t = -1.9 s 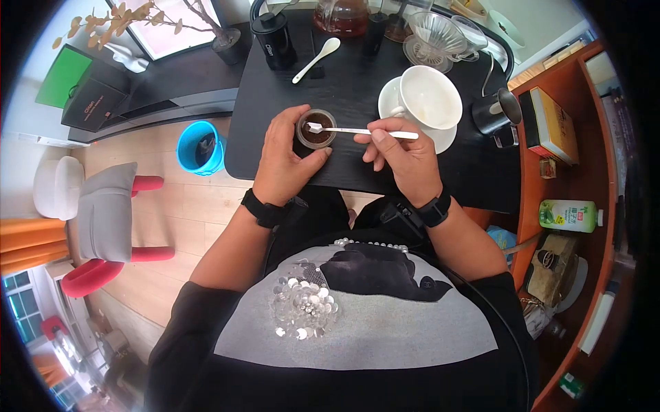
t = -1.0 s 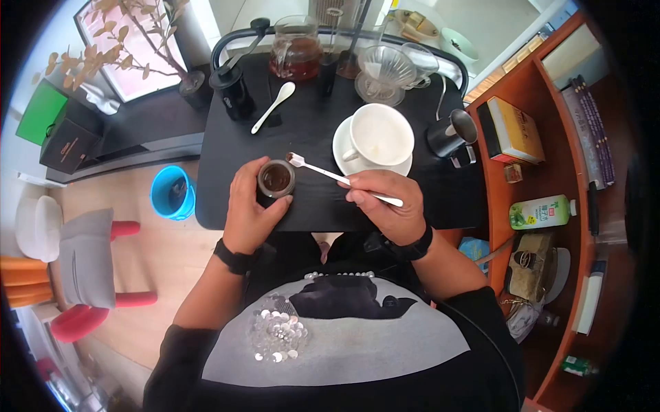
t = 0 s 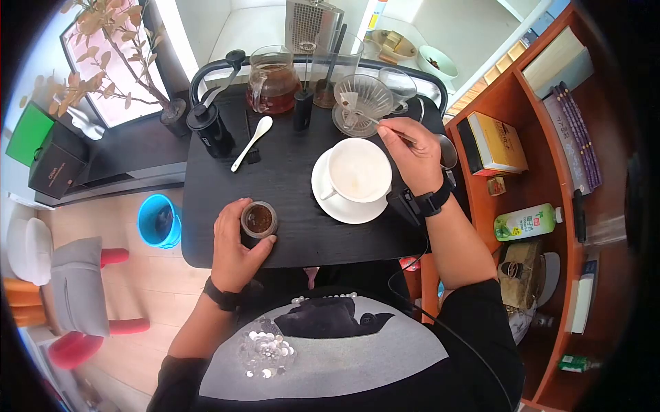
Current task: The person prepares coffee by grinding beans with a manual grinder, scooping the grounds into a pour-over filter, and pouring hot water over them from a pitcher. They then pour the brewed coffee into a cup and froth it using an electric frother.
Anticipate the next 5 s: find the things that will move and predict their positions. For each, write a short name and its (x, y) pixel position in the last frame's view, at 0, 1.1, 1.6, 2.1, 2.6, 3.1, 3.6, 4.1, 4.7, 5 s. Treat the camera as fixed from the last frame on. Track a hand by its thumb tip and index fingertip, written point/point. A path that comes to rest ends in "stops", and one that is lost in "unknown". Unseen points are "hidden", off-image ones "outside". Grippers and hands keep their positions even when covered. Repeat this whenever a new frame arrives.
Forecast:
long metal spoon: (375, 123) (374, 117) (371, 113) (375, 120) (380, 120) (334, 222) (284, 247) (294, 235) stops
black manual coffee grinder: (211, 129) (211, 129) (211, 129) (211, 129) (211, 129) (211, 129) (211, 129) (209, 123) (206, 162) (242, 179)
left hand: (264, 239)/(248, 203) (264, 240)/(248, 203) (265, 239)/(248, 203) (267, 239)/(248, 204) (265, 238)/(248, 203) (266, 231)/(244, 195) (264, 219)/(244, 178) (220, 132)/(187, 114) (228, 168)/(210, 144) (268, 198)/(246, 166)
right hand: (383, 132)/(383, 124) (378, 125)/(376, 118) (385, 130)/(380, 120) (386, 128)/(381, 120) (392, 128)/(387, 120) (377, 202)/(367, 192) (300, 238)/(296, 222) (297, 245)/(300, 215) stops

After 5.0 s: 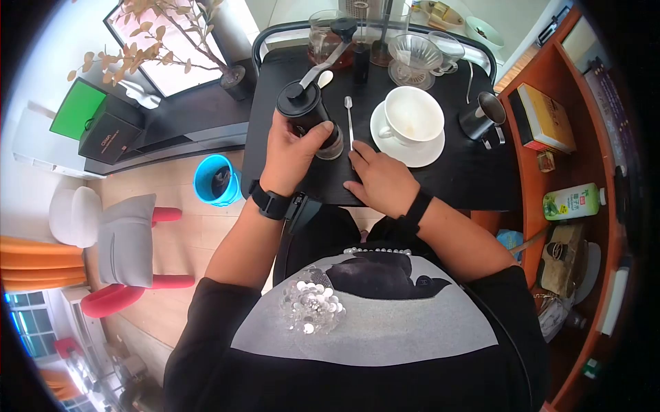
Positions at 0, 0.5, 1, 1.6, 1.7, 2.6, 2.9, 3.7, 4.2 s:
small glass grounds jar: (331, 146) (331, 146) (332, 160) (335, 162) (337, 160) (350, 175) (350, 154) (337, 157) (334, 152)
black manual coffee grinder: (306, 111) (318, 114) (297, 140) (274, 136) (273, 134) (277, 128) (273, 125) (263, 119) (261, 119)
left hand: (330, 127)/(309, 102) (344, 134)/(319, 109) (322, 152)/(305, 130) (274, 135)/(298, 119) (272, 133)/(299, 115) (282, 146)/(301, 103) (288, 130)/(306, 105) (259, 127)/(299, 103) (266, 126)/(297, 101)
right hand: (353, 185)/(356, 158) (347, 175)/(352, 139) (324, 179)/(331, 146) (329, 184)/(334, 138) (332, 180)/(340, 129) (348, 180)/(322, 156) (332, 180)/(341, 126) (362, 124)/(327, 130) (353, 128)/(316, 137)

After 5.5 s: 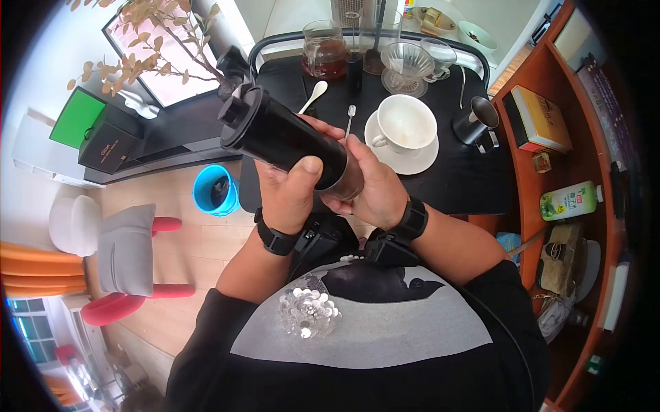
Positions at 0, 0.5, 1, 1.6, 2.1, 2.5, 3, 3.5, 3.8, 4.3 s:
small glass grounds jar: (346, 180) (291, 121) (282, 77) (290, 75) stops
black manual coffee grinder: (283, 137) (253, 79) (265, 53) (276, 49) (281, 52) (276, 50) stops
steel gooseneck pitcher: (474, 121) (474, 121) (474, 121) (474, 121) (476, 120) (482, 123) (491, 103) (476, 86) stops
left hand: (315, 160)/(318, 124) (272, 91)/(260, 68) (279, 59)/(265, 48) (289, 57)/(275, 45) (285, 30)/(263, 28) (269, 53)/(243, 51) (264, 101)/(249, 94) stops
right hand: (356, 134)/(319, 156) (389, 177)/(370, 170) (500, 174)/(496, 161) (494, 140)/(484, 144) (495, 139)/(487, 150) (506, 139)/(500, 154) (526, 101)/(526, 124) (508, 72)/(511, 97) stops

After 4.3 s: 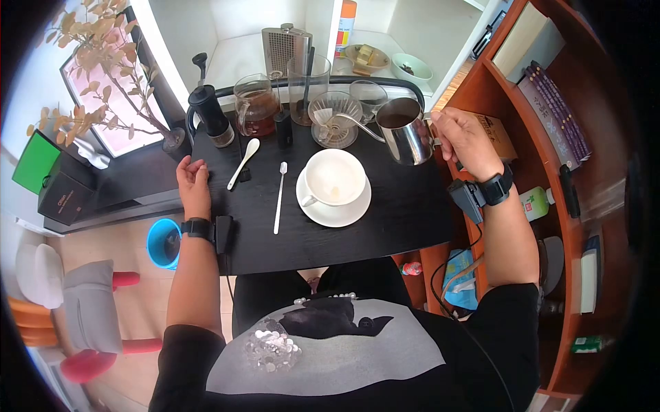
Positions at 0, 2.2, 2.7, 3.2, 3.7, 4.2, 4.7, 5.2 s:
steel gooseneck pitcher: (405, 131) (396, 132) (389, 128) (390, 132) (400, 134) (424, 165) (434, 176) (438, 168)
clear ribbed pour-over dripper: (335, 115) (335, 115) (335, 115) (335, 115) (335, 115) (335, 115) (336, 115) (342, 102)
left hand: (202, 166)/(190, 156) (202, 165)/(191, 156) (203, 165)/(192, 155) (203, 165)/(192, 155) (201, 165)/(191, 156) (313, 144)/(305, 141) (327, 137)/(315, 140) (328, 120)/(326, 123)
right hand: (434, 112)/(439, 136) (425, 111)/(424, 132) (420, 108)/(420, 130) (423, 109)/(421, 130) (433, 114)/(437, 139) (452, 170)/(444, 187) (450, 184)/(443, 197) (464, 190)/(459, 186)

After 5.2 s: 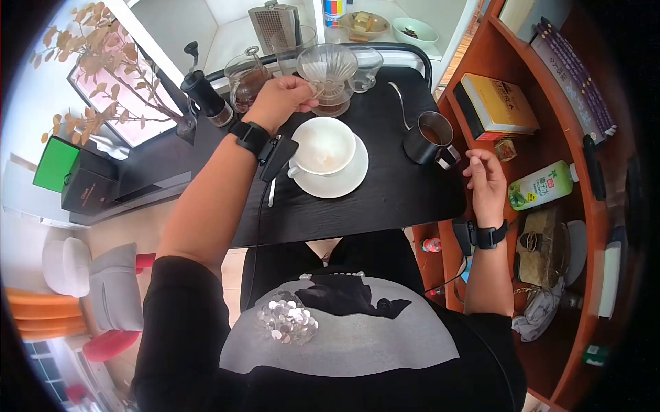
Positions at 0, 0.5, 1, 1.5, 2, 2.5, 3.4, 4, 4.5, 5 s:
clear ribbed pour-over dripper: (327, 69) (317, 49) (309, 47) (307, 45) (301, 39) (304, 33) (282, 37) (303, 21) stops
small clear drip dish: (331, 104) (331, 104) (328, 102) (330, 100) (334, 96) (329, 88) (372, 50) (372, 50) (361, 43) (372, 39)
left hand: (313, 88)/(313, 91) (299, 63)/(306, 67) (293, 62)/(299, 66) (292, 61)/(297, 65) (281, 53)/(288, 58) (279, 44)/(289, 51) (251, 51)/(264, 57) (282, 31)/(290, 36) stops
right hand: (471, 157)/(466, 153) (361, 106)/(360, 99) (346, 101)/(343, 100) (348, 102)/(344, 99) (354, 96)/(352, 92) (354, 87)/(352, 83) (396, 51)/(390, 55) (393, 45)/(390, 45) (379, 45)/(376, 35) (394, 40)/(397, 31)

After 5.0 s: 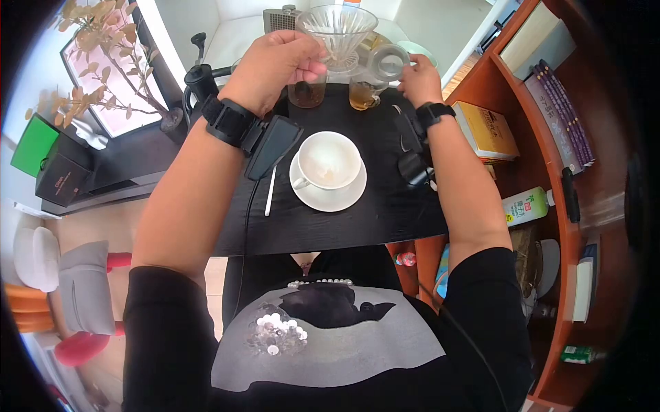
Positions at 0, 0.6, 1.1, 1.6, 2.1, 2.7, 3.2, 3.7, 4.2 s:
clear ribbed pour-over dripper: (337, 35) (332, 41) (340, 50) (340, 62) (338, 90) (330, 99) stops
small clear drip dish: (388, 63) (330, 108) (326, 115) (329, 120) stops
clear glass cup with handle: (364, 91) (364, 91) (364, 91) (364, 91) (386, 91) (393, 109) (394, 125) (380, 145) (337, 171)
left hand: (317, 42)/(323, 48) (314, 46)/(319, 54) (321, 57)/(325, 64) (322, 70)/(325, 76) (322, 100)/(321, 103) (311, 111)/(312, 114) (313, 111)/(312, 114) (304, 113)/(301, 108) (207, 175)/(211, 162)
right hand: (405, 66)/(407, 57) (349, 106)/(346, 104) (346, 120)/(344, 114) (368, 102)/(370, 107) (368, 103)/(362, 107) (380, 123)/(372, 128) (391, 142)/(380, 148) (403, 150)/(395, 150) (395, 162)/(393, 157)

